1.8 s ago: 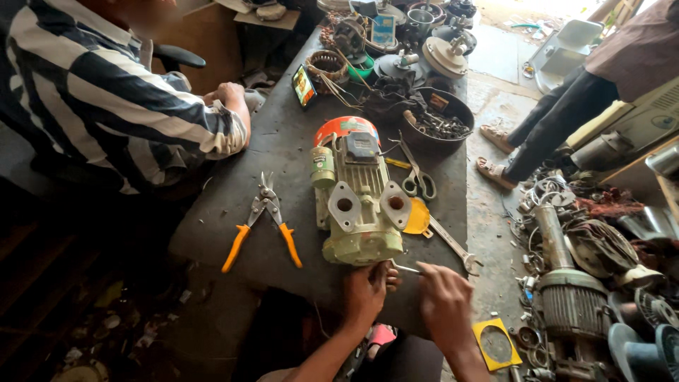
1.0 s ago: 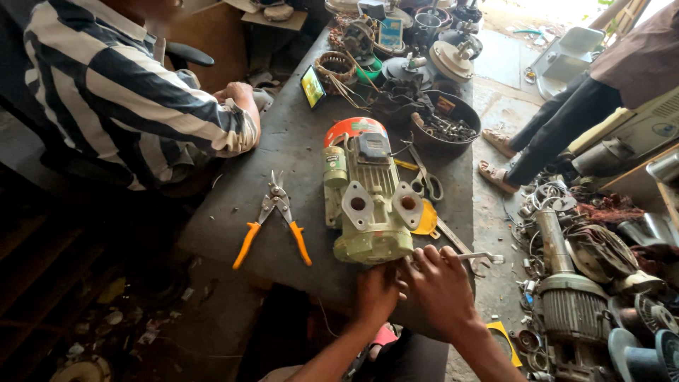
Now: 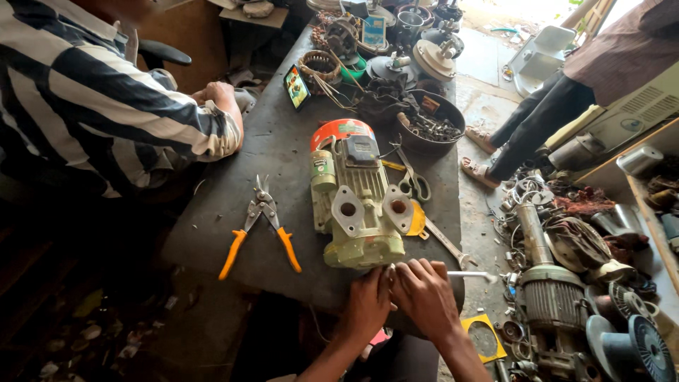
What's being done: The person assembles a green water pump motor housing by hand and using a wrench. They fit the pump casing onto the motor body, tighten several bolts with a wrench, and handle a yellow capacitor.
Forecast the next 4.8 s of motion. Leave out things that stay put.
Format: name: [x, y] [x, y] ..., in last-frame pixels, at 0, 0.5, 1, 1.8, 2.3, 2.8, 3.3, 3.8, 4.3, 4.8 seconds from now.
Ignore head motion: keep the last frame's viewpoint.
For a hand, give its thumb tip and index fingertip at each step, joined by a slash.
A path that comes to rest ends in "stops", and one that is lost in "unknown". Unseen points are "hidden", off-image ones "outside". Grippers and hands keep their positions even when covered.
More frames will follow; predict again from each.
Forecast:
silver offset ring wrench: [450, 274] [437, 270] [452, 271] [437, 286] [452, 259] [449, 266] [434, 268] [444, 271] [446, 259] [450, 268]
left hand: [388, 275]/[391, 268] [385, 271]/[389, 269] [385, 278]/[388, 275] [387, 286]/[388, 282] [385, 291]/[390, 288] [384, 291]/[389, 288] [385, 289]/[390, 288] [386, 288]/[390, 286] [384, 293]/[391, 287] [385, 296]/[390, 293]

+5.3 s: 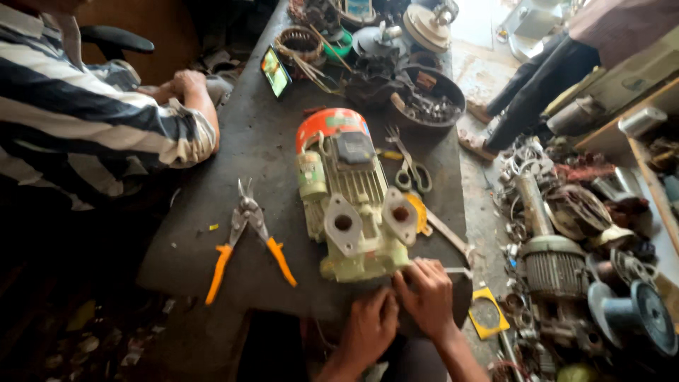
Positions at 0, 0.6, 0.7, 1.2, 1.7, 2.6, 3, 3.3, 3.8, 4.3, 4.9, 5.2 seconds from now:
silver offset ring wrench: [446, 270] [456, 311] [402, 314] [366, 313] [380, 275] [394, 299] [388, 289] [386, 289] [391, 292] [387, 304] [359, 299] [370, 299]
left hand: [394, 300]/[395, 300] [376, 312]/[376, 302] [359, 306]/[361, 298] [338, 287]/[339, 281] [333, 280]/[336, 282] [337, 290]/[335, 288] [332, 281]/[337, 284] [332, 283]/[337, 286] [331, 284]/[330, 285] [333, 292]/[331, 288] [336, 288]/[336, 291] [333, 286]/[324, 271]
right hand: [397, 272]/[404, 272] [409, 328]/[395, 305] [426, 333]/[407, 309] [373, 343]/[362, 321] [400, 290]/[396, 279] [432, 301]/[436, 297] [405, 296]/[419, 298] [400, 284]/[412, 283] [439, 284]/[442, 274] [404, 312]/[403, 298] [387, 339]/[379, 315] [388, 330]/[395, 322]

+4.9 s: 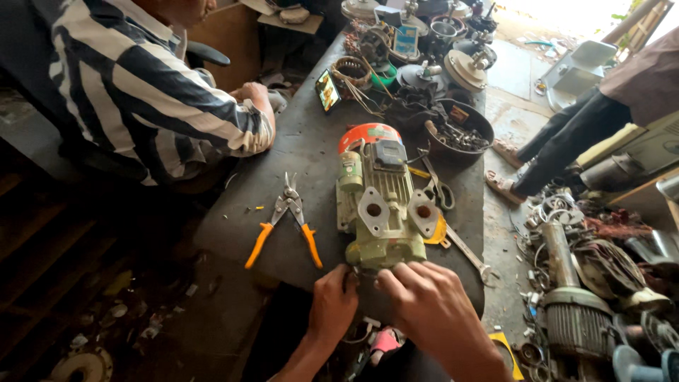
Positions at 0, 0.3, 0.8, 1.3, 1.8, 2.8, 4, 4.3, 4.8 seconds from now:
silver offset ring wrench: [373, 277] [383, 277] [351, 255] [341, 248] [331, 241] [372, 269] [395, 268] [394, 271] [399, 273]
left hand: [353, 272]/[352, 274] [351, 269]/[345, 254] [351, 269]/[345, 242] [364, 280]/[358, 258] [349, 265]/[344, 245] [344, 270]/[346, 243] stops
right hand: [395, 306]/[390, 282] [396, 295]/[403, 287] [366, 285]/[359, 260] [338, 290]/[319, 248] [338, 246]/[349, 249] [376, 272]/[392, 261] [403, 261]/[422, 257] [411, 265]/[428, 260] [421, 266]/[431, 271]

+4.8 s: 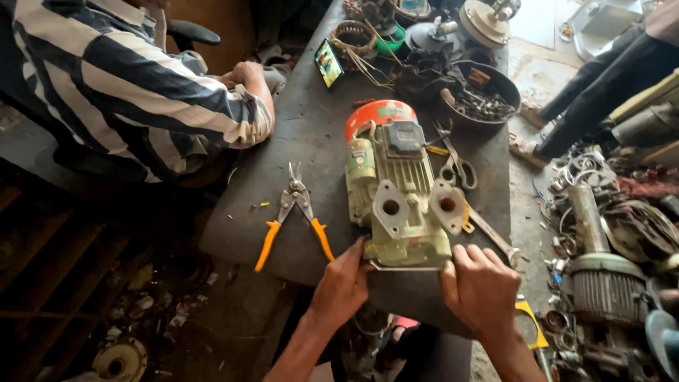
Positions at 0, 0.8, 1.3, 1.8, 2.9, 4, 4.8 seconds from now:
silver offset ring wrench: [422, 270] [418, 265] [414, 259] [414, 270] [439, 250] [471, 265] [464, 271]
green water pump motor with orange end cap: [400, 187] [408, 197] [406, 194] [409, 206] [412, 189] stops
left hand: [362, 263]/[363, 234] [357, 268]/[365, 233] [353, 265]/[359, 229] [372, 271]/[360, 233] [418, 254]/[349, 245] [421, 259]/[352, 249] [422, 262]/[350, 246]
right hand: [447, 261]/[458, 266] [442, 258]/[447, 268] [435, 252]/[440, 262] [434, 277]/[443, 279] [469, 265]/[478, 256] [474, 270]/[481, 238] [500, 301]/[482, 279]

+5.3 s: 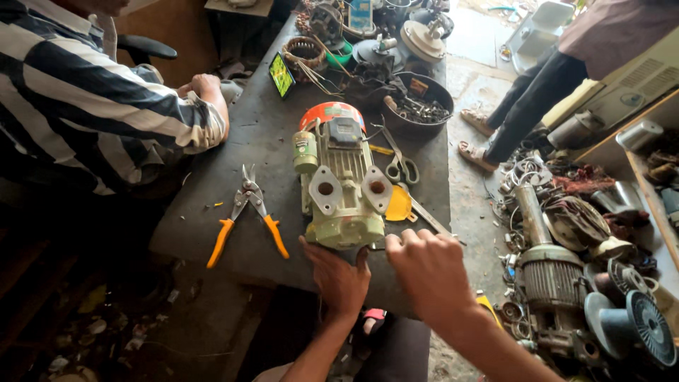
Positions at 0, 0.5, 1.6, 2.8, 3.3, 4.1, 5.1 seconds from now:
silver offset ring wrench: [384, 249] [391, 246] hidden [416, 233] [418, 240] [418, 240] [420, 247]
left hand: [367, 247]/[302, 241] [369, 247]/[301, 235] [366, 245]/[310, 221] [368, 247]/[312, 225] [372, 246]/[339, 222] [370, 243]/[324, 226] [370, 244]/[329, 227]
right hand: [405, 260]/[400, 252] [393, 246]/[402, 236] [355, 212]/[370, 184] [396, 170]/[403, 121] [436, 176]/[443, 141] [442, 179]/[450, 143] [438, 188]/[446, 159]

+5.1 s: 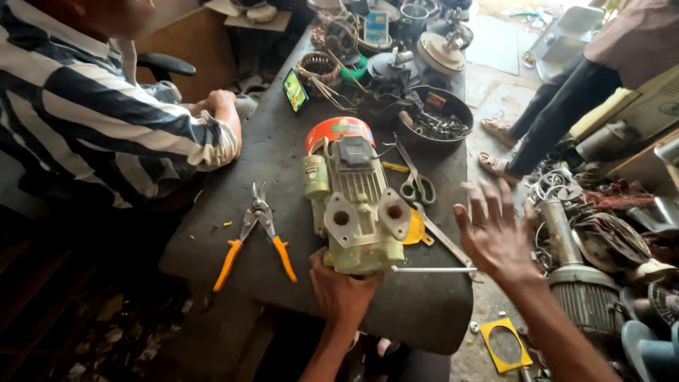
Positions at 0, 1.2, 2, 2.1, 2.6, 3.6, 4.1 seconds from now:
silver offset ring wrench: [437, 270] [442, 283] [381, 228] [366, 237] [404, 250] [375, 247] [379, 241]
left hand: [383, 264]/[341, 244] [367, 293]/[309, 247] [375, 265]/[348, 209] [379, 262]/[355, 213] [370, 257]/[367, 218] [362, 256]/[368, 217] [365, 255]/[367, 224]
right hand: [457, 207]/[466, 176] [432, 294]/[414, 274] [377, 273]/[369, 252] [368, 268]/[365, 251] [435, 259]/[425, 246] [393, 247]/[386, 228] [402, 246]/[394, 237]

